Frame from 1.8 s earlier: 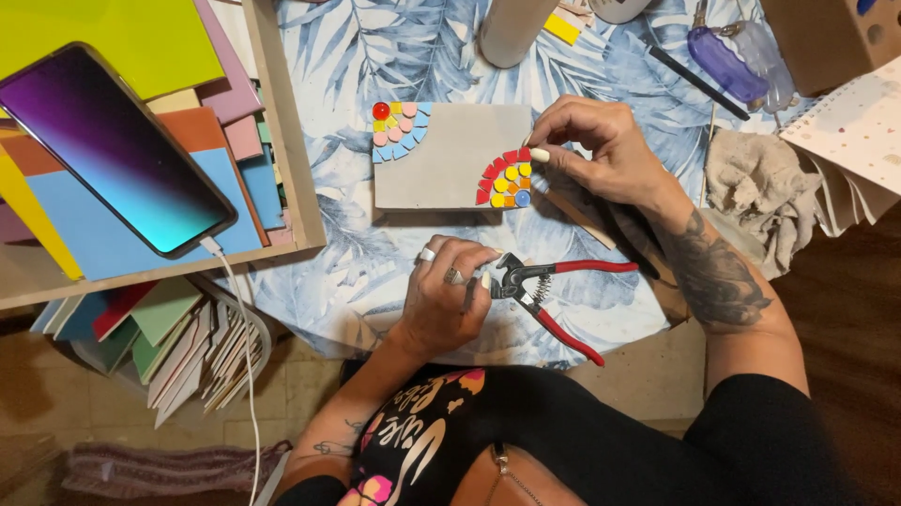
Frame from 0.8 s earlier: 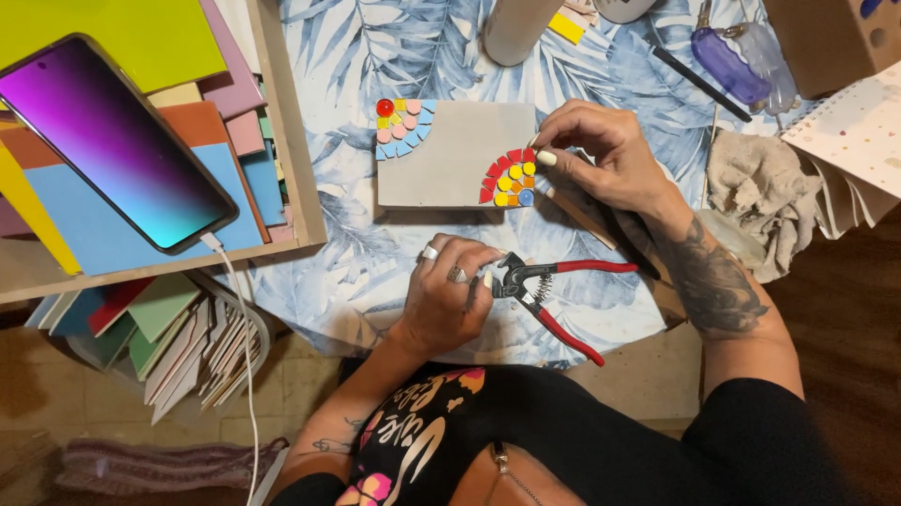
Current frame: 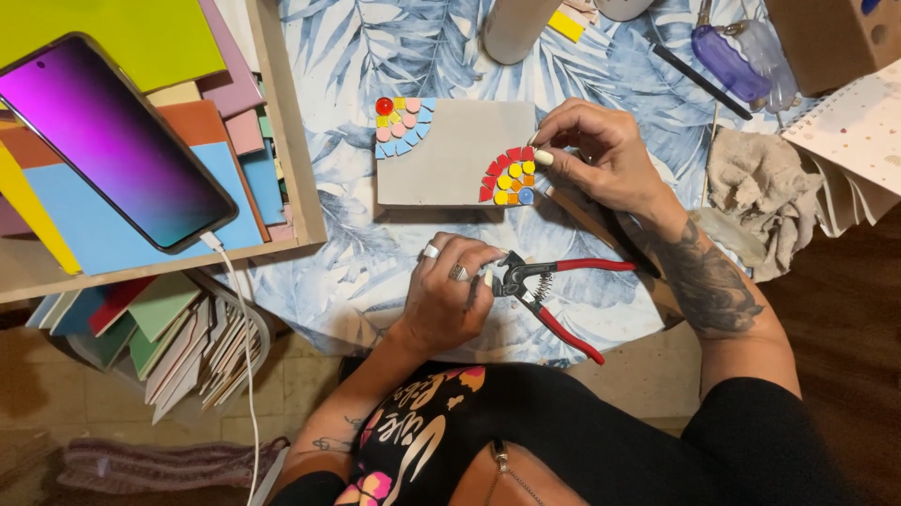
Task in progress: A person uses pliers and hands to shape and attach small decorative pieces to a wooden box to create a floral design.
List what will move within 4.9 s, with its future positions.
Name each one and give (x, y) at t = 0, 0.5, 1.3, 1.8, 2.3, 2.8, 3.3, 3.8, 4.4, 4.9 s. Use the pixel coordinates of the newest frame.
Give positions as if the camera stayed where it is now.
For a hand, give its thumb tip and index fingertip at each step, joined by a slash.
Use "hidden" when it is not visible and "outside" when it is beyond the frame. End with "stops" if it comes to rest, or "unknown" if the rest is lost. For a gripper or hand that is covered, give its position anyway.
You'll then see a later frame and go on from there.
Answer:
long thin wooden skewer: hidden hidden hidden (715, 184) (715, 184) (715, 184) (715, 184) (715, 184) (715, 184) (766, 172)
left hand: (482, 275)/(500, 255) (481, 274)/(500, 256) (482, 274)/(499, 256) (483, 280)/(501, 261) (471, 288)/(474, 262) (509, 236)/(473, 164) (479, 256)/(458, 220) (443, 284)/(454, 273) (452, 282)/(466, 274) (472, 278)/(477, 267)
right hand: (536, 154)/(537, 139) (535, 149)/(536, 141) (535, 152)/(536, 137) (534, 152)/(535, 139) (577, 233)/(576, 228) (561, 256)/(560, 247) (576, 243)/(571, 236) (692, 220)/(692, 204) (758, 225)/(762, 216) (689, 193)/(711, 187)

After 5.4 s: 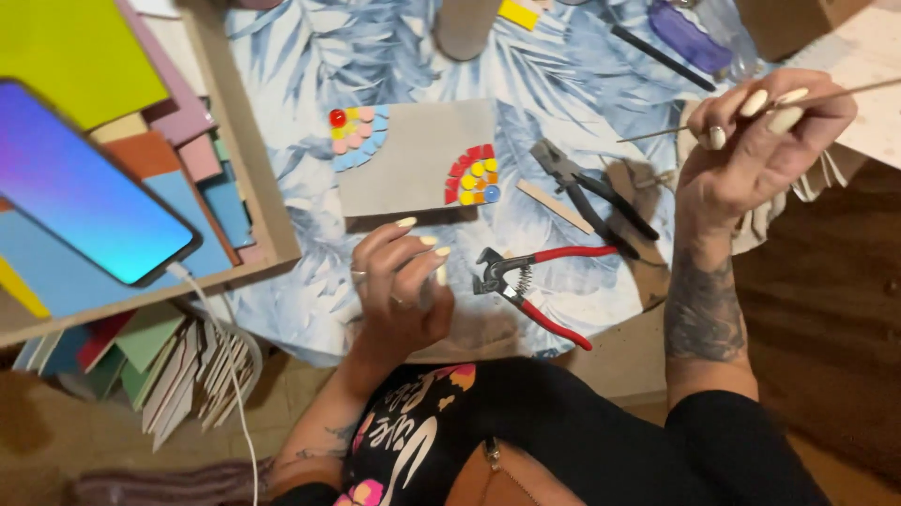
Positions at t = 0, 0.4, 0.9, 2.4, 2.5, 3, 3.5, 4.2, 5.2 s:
long thin wooden skewer: hidden (606, 112) (602, 123) (637, 53) (617, 36) (547, 37) (559, 66) (606, 70) (607, 122)
left hand: (432, 273)/(437, 259) (423, 256)/(419, 231) (425, 244)/(415, 230) (444, 274)/(439, 262) (436, 271)/(435, 259) (428, 267)/(428, 256) (426, 267)/(432, 251) (418, 270)/(423, 255) (439, 246)/(432, 229)
right hand: (771, 107)/(770, 100) (632, 107)/(605, 109) (606, 130)/(572, 138) (572, 108)/(542, 120) (553, 103)/(528, 118) (531, 111)/(507, 130) (520, 133)/(498, 152) (570, 94)/(547, 105) (536, 158)/(511, 164)

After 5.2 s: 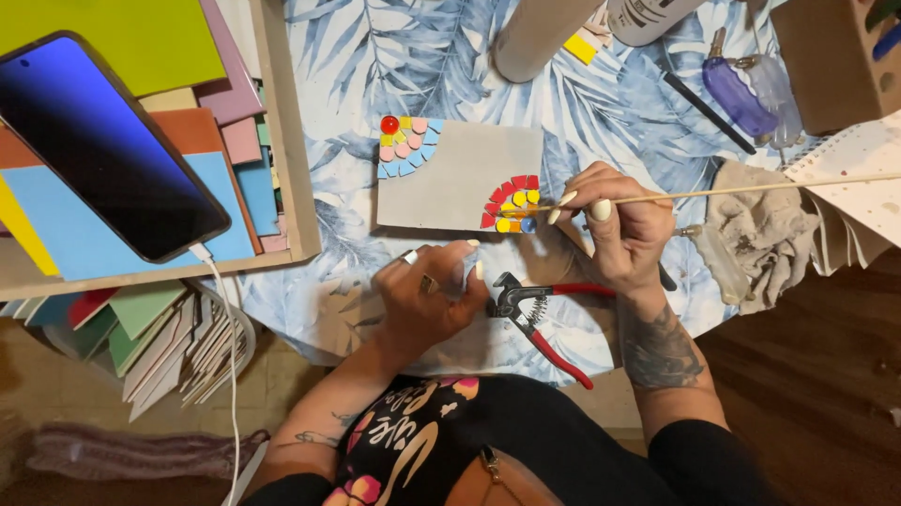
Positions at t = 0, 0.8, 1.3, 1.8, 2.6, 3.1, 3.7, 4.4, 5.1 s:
red-handled tile nippers: (535, 309) (535, 309) (535, 309) (535, 309) (535, 309) (535, 309) (535, 309) (637, 303) (595, 311)
long thin wooden skewer: (704, 194) (698, 192) (695, 188) (702, 190) (671, 193) (653, 223) stops
left hand: (475, 269)/(471, 250) (478, 269)/(472, 243) (476, 271)/(469, 245) (478, 271)/(470, 248) (555, 297)/(585, 285) (580, 258)/(591, 257) (486, 314)/(501, 303) (446, 321)/(454, 311) (512, 303)/(509, 292)
right hand: (597, 202)/(566, 201) (602, 199)/(569, 199) (598, 195)/(566, 195) (612, 195)/(578, 194) (689, 266)/(706, 268) (633, 291)/(647, 285) (646, 285)/(659, 282) (640, 369)/(645, 352) (589, 363)/(611, 352)

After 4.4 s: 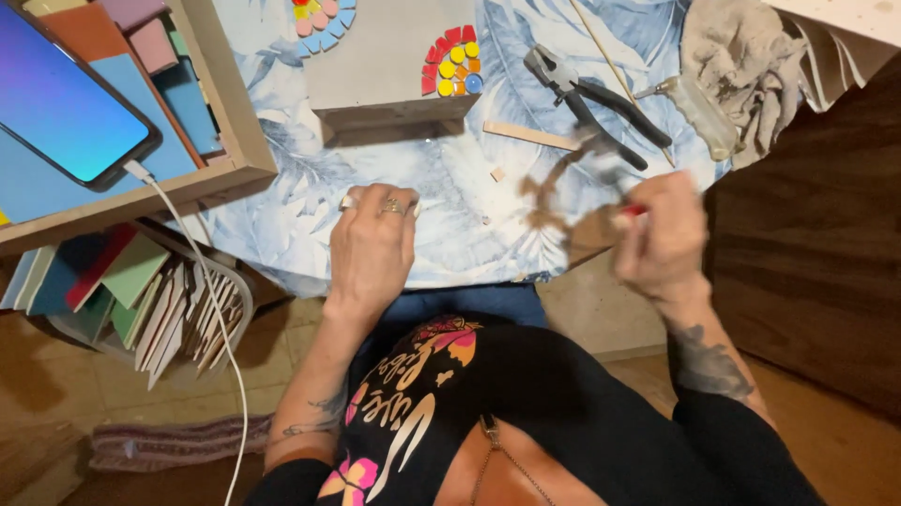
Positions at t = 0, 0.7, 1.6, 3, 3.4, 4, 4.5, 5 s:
red-handled tile nippers: (617, 176) (572, 189) (569, 158) (563, 155) (559, 156) (559, 157) (553, 157) (546, 153)
small red tile piece: (497, 174) (489, 182) (480, 189) (469, 193) (469, 196) (470, 194) (463, 186) (455, 189)
left hand: (410, 213)/(416, 202) (478, 188)/(473, 176) (466, 190)/(473, 198) (442, 176)/(465, 212) (454, 183)/(470, 214) (461, 192)/(472, 212) (452, 186)/(463, 192) (442, 194)/(466, 205)
right hand: (617, 222)/(624, 210) (559, 220)/(581, 206) (485, 201)/(511, 176) (472, 204)/(494, 162) (475, 207)/(493, 167) (473, 205)/(492, 165) (466, 198)/(485, 166) (458, 196)/(479, 168)

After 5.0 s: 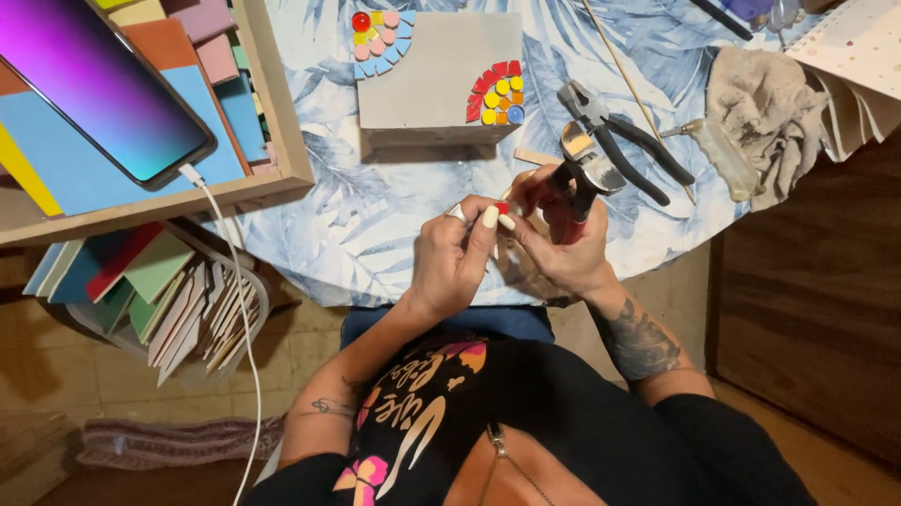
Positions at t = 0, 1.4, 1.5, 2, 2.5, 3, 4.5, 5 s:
red-handled tile nippers: (581, 180) (591, 146) (591, 145) (581, 183) (568, 191) (570, 182) (567, 204) (568, 195)
small red tile piece: (501, 208) (475, 137) (472, 135) (485, 167) (483, 150) (503, 186) (512, 219) (513, 203)
left hand: (487, 212)/(507, 224) (459, 141)/(489, 155) (458, 139)/(487, 153) (470, 166)/(491, 180) (465, 155)/(488, 170) (490, 184)/(500, 202) (504, 215)/(492, 225) (502, 195)/(505, 219)
right hand: (500, 215)/(523, 190) (524, 190)/(536, 166) (526, 189)/(538, 163) (555, 200)/(559, 172) (573, 217)/(569, 180) (588, 208)/(579, 171) (600, 216)/(586, 194) (603, 214)/(590, 188)

